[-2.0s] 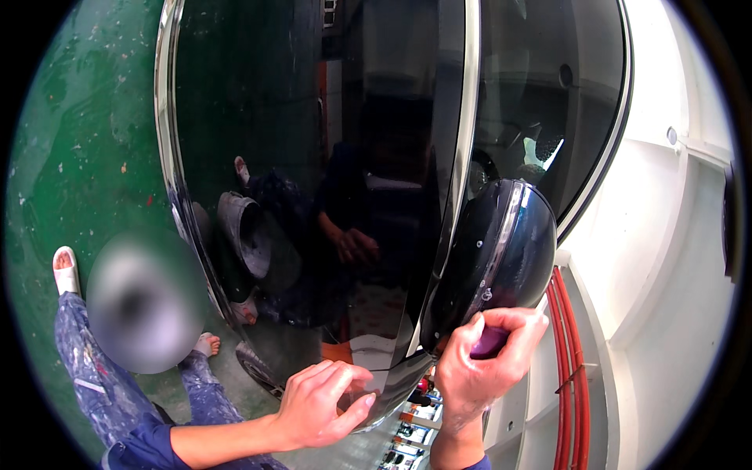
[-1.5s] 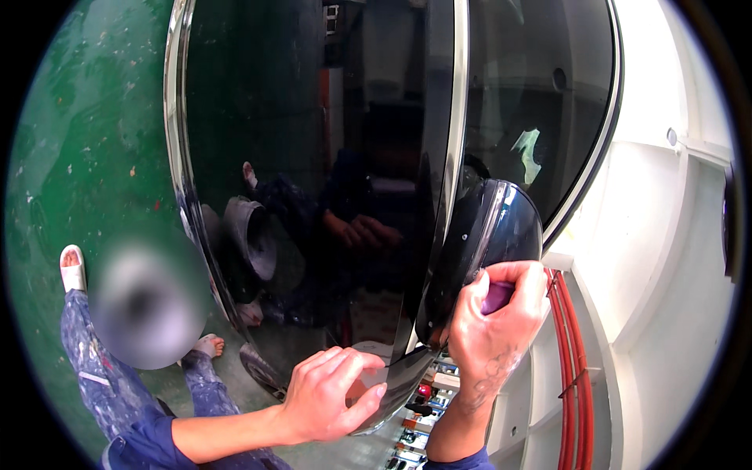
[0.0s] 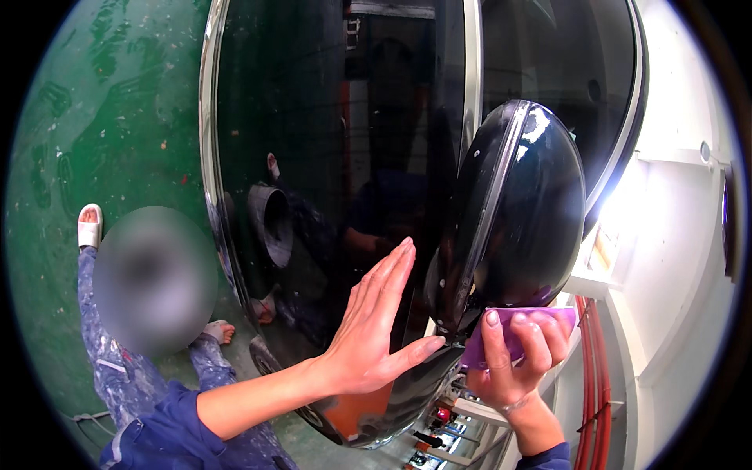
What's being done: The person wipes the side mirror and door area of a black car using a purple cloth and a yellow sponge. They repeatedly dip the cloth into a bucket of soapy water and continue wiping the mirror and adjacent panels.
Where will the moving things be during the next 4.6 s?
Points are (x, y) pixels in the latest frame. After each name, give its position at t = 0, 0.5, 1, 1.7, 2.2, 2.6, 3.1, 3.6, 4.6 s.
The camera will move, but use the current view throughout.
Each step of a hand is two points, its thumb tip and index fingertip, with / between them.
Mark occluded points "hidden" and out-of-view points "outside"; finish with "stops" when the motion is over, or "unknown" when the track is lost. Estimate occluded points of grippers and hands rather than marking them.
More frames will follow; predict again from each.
purple cloth: (517, 329) (519, 281) (510, 289) (517, 277) (518, 285) (515, 323) (422, 433) (270, 397) (137, 311)
left hand: (438, 344)/(407, 247) (408, 328)/(394, 251) (415, 307)/(405, 225) (428, 300)/(420, 217) (428, 293)/(426, 209) (460, 223)/(472, 134) (502, 297)/(513, 223) (552, 199)/(579, 125) (140, 316)/(141, 323)
right hand: (488, 338)/(484, 319) (489, 282)/(482, 264) (487, 290)/(474, 274) (489, 287)/(475, 269) (488, 288)/(477, 271) (476, 332)/(468, 321) (369, 444)/(372, 425) (304, 439)/(300, 421) (159, 282)/(172, 267)

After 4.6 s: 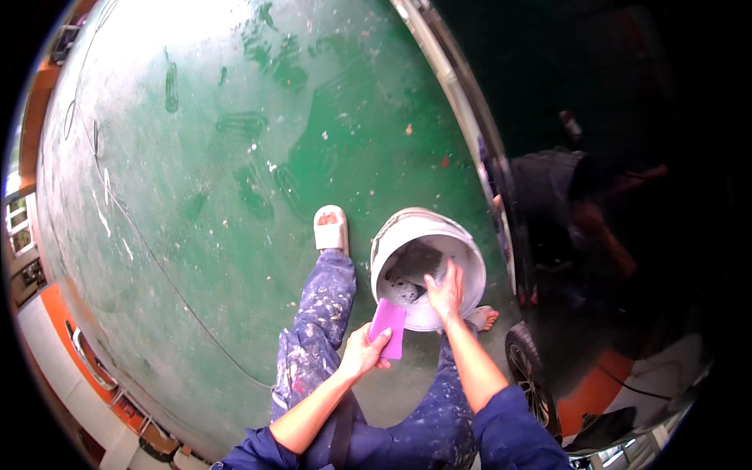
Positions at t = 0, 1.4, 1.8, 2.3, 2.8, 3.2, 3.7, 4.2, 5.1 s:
purple cloth: (388, 328) (375, 289) (375, 289) (375, 289) (375, 289) hidden hidden hidden hidden

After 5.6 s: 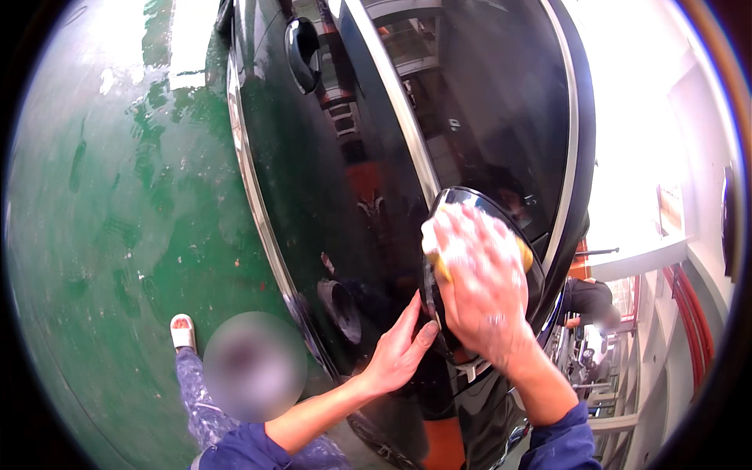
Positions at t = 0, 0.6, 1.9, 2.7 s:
yellow sponge: (475, 246) (482, 249) (489, 263) (470, 343)
left hand: (434, 328)/(422, 291) (427, 319)/(419, 290) (334, 317)/(324, 282) (461, 225)/(477, 193)
right hand: (452, 278)/(444, 232) (452, 284)/(459, 235) (454, 287)/(481, 247) (442, 318)/(468, 293)

